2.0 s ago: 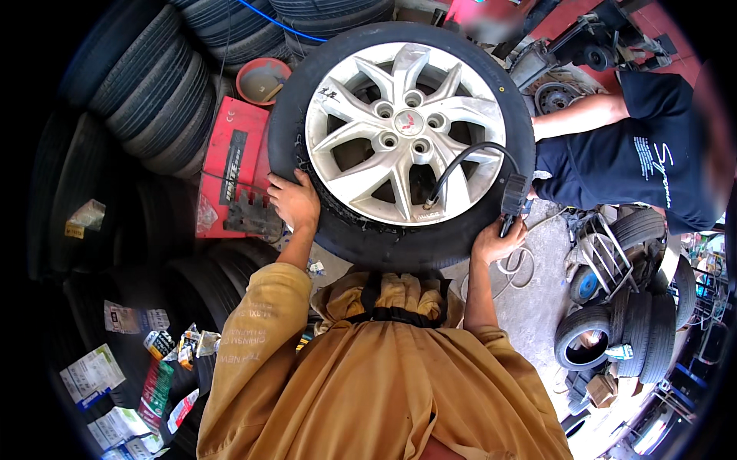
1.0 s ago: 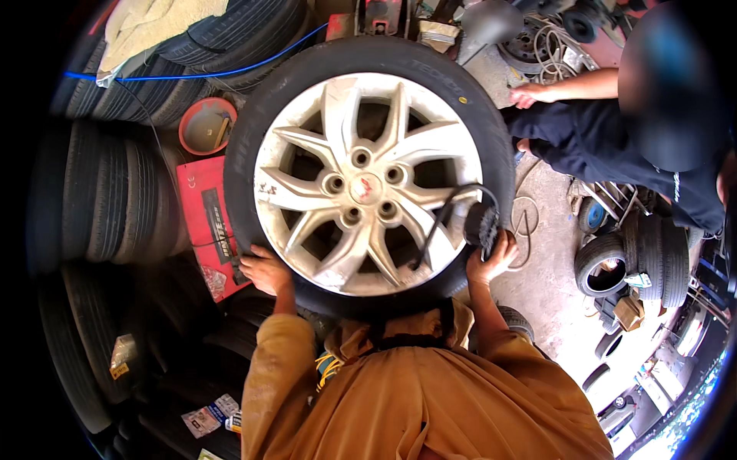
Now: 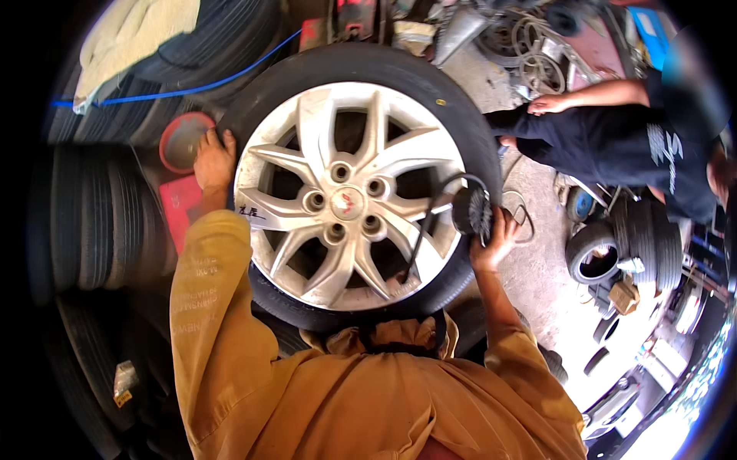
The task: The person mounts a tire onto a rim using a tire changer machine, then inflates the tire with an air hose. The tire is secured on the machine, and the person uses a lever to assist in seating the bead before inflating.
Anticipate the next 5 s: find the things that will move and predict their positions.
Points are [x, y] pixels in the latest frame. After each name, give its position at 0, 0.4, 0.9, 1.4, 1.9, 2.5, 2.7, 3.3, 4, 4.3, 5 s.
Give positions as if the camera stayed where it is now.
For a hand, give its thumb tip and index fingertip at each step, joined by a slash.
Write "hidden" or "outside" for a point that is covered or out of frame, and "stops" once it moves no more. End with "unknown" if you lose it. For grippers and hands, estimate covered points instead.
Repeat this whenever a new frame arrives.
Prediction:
black tire on silver alloy rim: [349, 198] [347, 199] [352, 189] [316, 180] [334, 178] [319, 174] [307, 165] hidden hidden hidden hidden
tire inflator gauge with air hose: [472, 212] [470, 208] [467, 180] [462, 271] [452, 277] [447, 275] [450, 271] [449, 272] [442, 285] stops
left hand: [228, 133]/[213, 132] [238, 119]/[210, 124] [201, 139]/[194, 137] [306, 281]/[315, 263] [330, 267]/[342, 251] [352, 264]/[337, 250] [339, 262]/[329, 247] unknown
right hand: [481, 233]/[496, 206] [484, 228]/[494, 204] [485, 215]/[495, 194] [469, 292]/[478, 277] [458, 295]/[466, 281] [453, 296]/[456, 281] [453, 293]/[455, 281] [455, 293]/[457, 281] [451, 299]/[455, 288] stops

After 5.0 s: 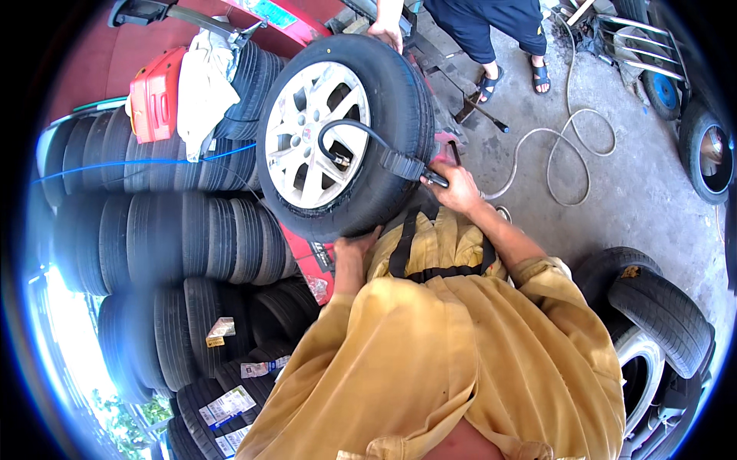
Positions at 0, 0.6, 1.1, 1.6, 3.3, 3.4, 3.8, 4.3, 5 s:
tire inflator gauge with air hose: [403, 166] [407, 169] [403, 179] [395, 179] [393, 179] [393, 179] [394, 178] [393, 172] [390, 146]
right hand: [425, 180]/[428, 172] [429, 181]/[434, 174] [425, 193]/[429, 186] [416, 190]/[419, 182] [415, 191]/[416, 181] [415, 191]/[415, 181] [415, 190]/[416, 182] [414, 188]/[419, 182] [403, 170]/[409, 166]

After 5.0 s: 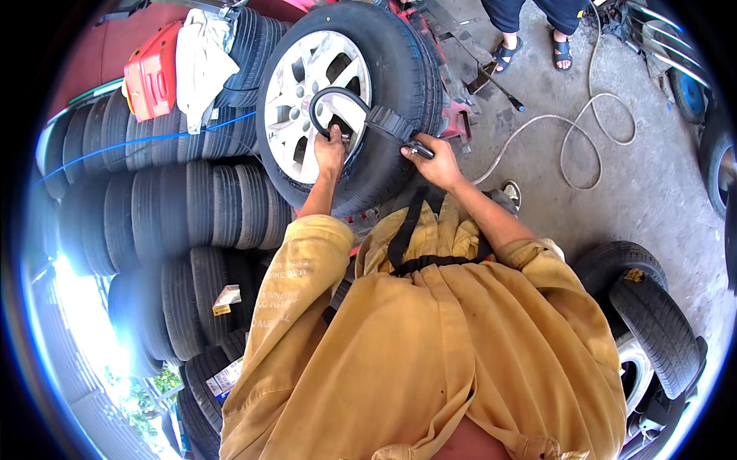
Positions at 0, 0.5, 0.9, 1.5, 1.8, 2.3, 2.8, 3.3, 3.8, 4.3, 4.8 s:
black tire on silver alloy rim: [336, 109] [337, 108] [332, 113] [337, 111] [333, 111] [343, 112] [348, 119] [362, 117] [311, 106] [330, 106] [334, 106]
tire inflator gauge with air hose: [390, 124] [382, 123] [378, 126] [382, 125] [386, 125] [407, 141] [448, 170] [446, 148] [445, 145] [416, 149] [411, 149]
left hand: [337, 125]/[339, 133] [331, 124]/[335, 142] [340, 162]/[331, 170] [355, 170]/[354, 159] [323, 186]/[315, 181] [337, 201]/[350, 186] [349, 213]/[360, 199] [360, 218]/[371, 208] [332, 180]/[328, 161] [334, 150]/[333, 144] [332, 151]/[333, 145]
right hand: [403, 150]/[410, 145] [401, 147]/[407, 140] [398, 149]/[403, 143] [400, 150]/[407, 143] [400, 150]/[408, 146] [412, 159]/[419, 152] [431, 187]/[433, 168] [424, 158]/[432, 148] [427, 162]/[432, 158] [421, 168]/[419, 156] [420, 165]/[419, 154]

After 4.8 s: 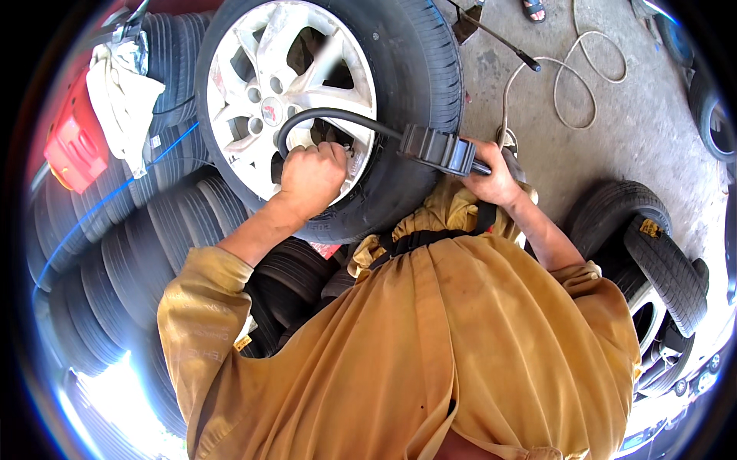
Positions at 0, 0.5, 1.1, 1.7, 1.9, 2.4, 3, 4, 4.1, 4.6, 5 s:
black tire on silver alloy rim: [313, 108] [313, 109] [311, 109] [310, 108] [313, 102] [318, 93] stops
tire inflator gauge with air hose: [438, 149] [436, 149] [437, 151] [436, 152] [432, 156] [404, 176] [412, 177] [414, 177] [414, 177] [419, 178] [420, 178]
right hand: [454, 169]/[451, 155] [450, 170]/[448, 156] [453, 170]/[450, 157] [454, 172]/[449, 157] [453, 171]/[450, 157] [448, 183]/[441, 160] [441, 181]/[443, 164] [442, 178]/[444, 162] [442, 179]/[445, 162] [449, 181]/[444, 163] [452, 181]/[444, 162]

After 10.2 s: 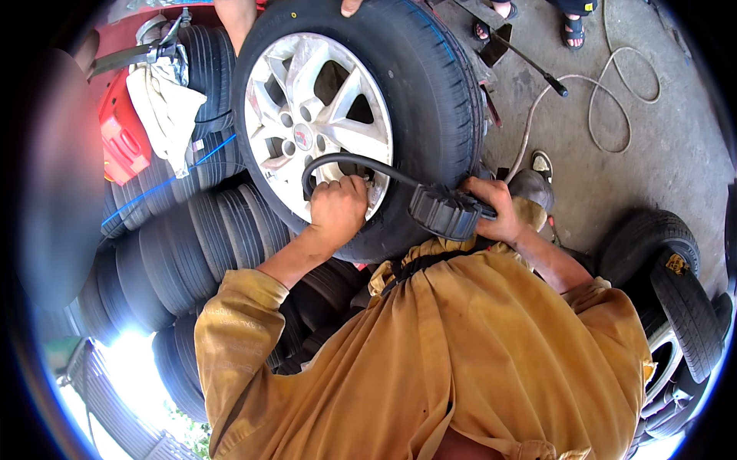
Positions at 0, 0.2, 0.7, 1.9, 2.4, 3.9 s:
black tire on silver alloy rim: [341, 127] [344, 126] [349, 127] [344, 125] [341, 129] [346, 157]
tire inflator gauge with air hose: [446, 212] [442, 208] [433, 178] [434, 204] [447, 182] [431, 161]
left hand: [353, 197]/[350, 190] [349, 200]/[348, 190] [343, 196]/[344, 190] [350, 199]/[348, 188] [355, 193]/[351, 188] [350, 167]/[347, 161]
right hand: [470, 212]/[462, 194] [465, 211]/[459, 191] [448, 204]/[453, 189] [460, 211]/[456, 189] [458, 203]/[458, 183] [448, 206]/[455, 179]

